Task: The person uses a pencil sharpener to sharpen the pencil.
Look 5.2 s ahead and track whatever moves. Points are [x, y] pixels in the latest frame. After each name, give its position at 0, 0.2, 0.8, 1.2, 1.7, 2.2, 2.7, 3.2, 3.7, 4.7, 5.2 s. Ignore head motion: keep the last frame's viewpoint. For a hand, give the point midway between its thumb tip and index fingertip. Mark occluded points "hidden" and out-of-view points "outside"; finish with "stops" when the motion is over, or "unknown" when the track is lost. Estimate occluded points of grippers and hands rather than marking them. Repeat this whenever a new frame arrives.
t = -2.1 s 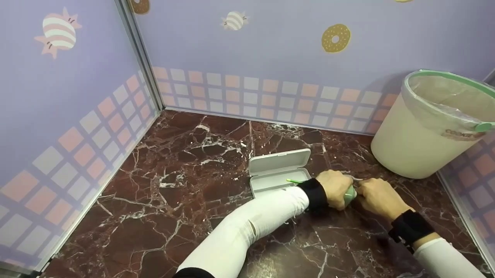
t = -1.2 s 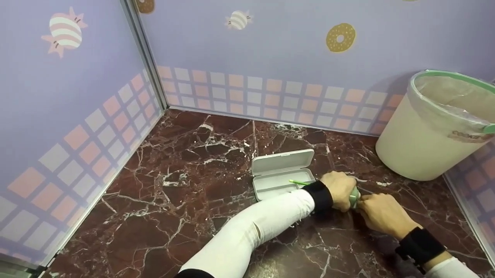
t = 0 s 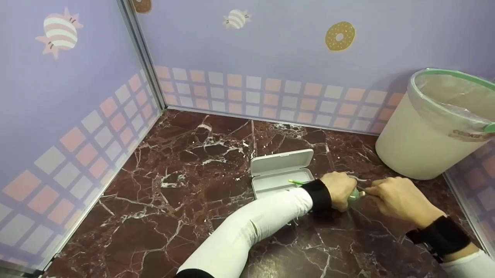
right hand: [365, 195] [363, 189] [363, 187] [361, 183] [363, 192] [360, 202] [356, 207] [360, 210] [365, 194] [362, 184] [358, 191]

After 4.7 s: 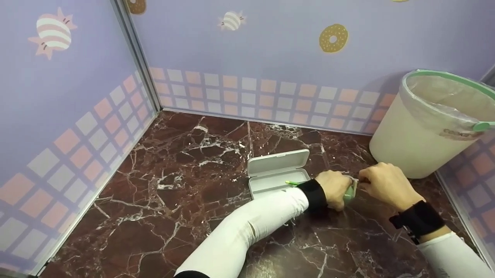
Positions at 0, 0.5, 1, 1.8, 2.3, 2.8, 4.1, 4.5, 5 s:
right hand: [357, 183] [354, 190] [356, 200] [356, 209] [358, 201] [361, 192] [357, 195] [352, 200] [349, 206]

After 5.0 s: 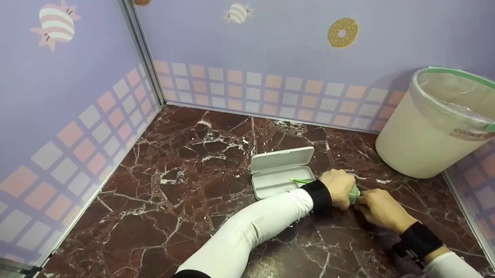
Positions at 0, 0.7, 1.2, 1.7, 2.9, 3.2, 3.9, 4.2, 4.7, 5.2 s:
right hand: [354, 206] [359, 203] [362, 195] [362, 183] [357, 198] [358, 203] [357, 208] [362, 210] [364, 202] [364, 194]

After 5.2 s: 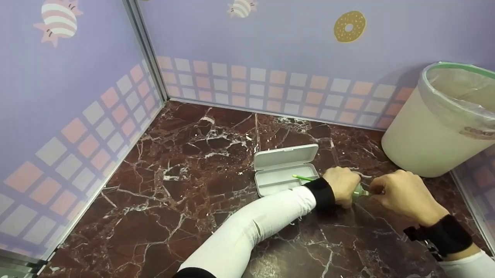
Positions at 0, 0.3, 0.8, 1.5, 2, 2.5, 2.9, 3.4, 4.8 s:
right hand: [369, 193] [369, 192] [366, 180] [366, 197] [361, 205] [366, 209] [373, 206] [370, 198] [366, 191]

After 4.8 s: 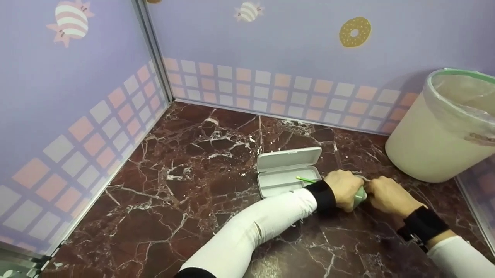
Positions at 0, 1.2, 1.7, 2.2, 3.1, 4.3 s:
right hand: [369, 195] [366, 211] [374, 203] [371, 200] [364, 206] [370, 182]

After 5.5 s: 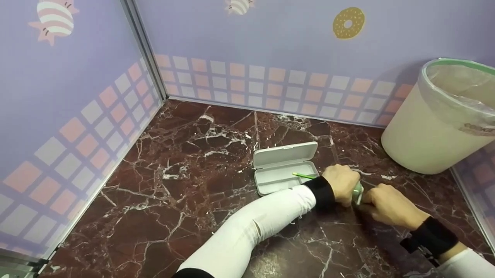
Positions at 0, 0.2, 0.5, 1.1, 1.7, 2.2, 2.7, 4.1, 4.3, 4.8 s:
green hand-crank pencil sharpener: [356, 188] [356, 188] [356, 188] [355, 188] [355, 188] [348, 188] [340, 184] stops
green pencil: [303, 176] [303, 176] [303, 176] [304, 176] [303, 176] [314, 178] [319, 181] stops
left hand: [344, 190] [344, 191] [343, 191] [344, 190] [346, 187] [338, 177] [313, 177] [308, 180] stops
right hand: [364, 206] [367, 204] [363, 187] [364, 190] [361, 195] [348, 186] [325, 182] stops

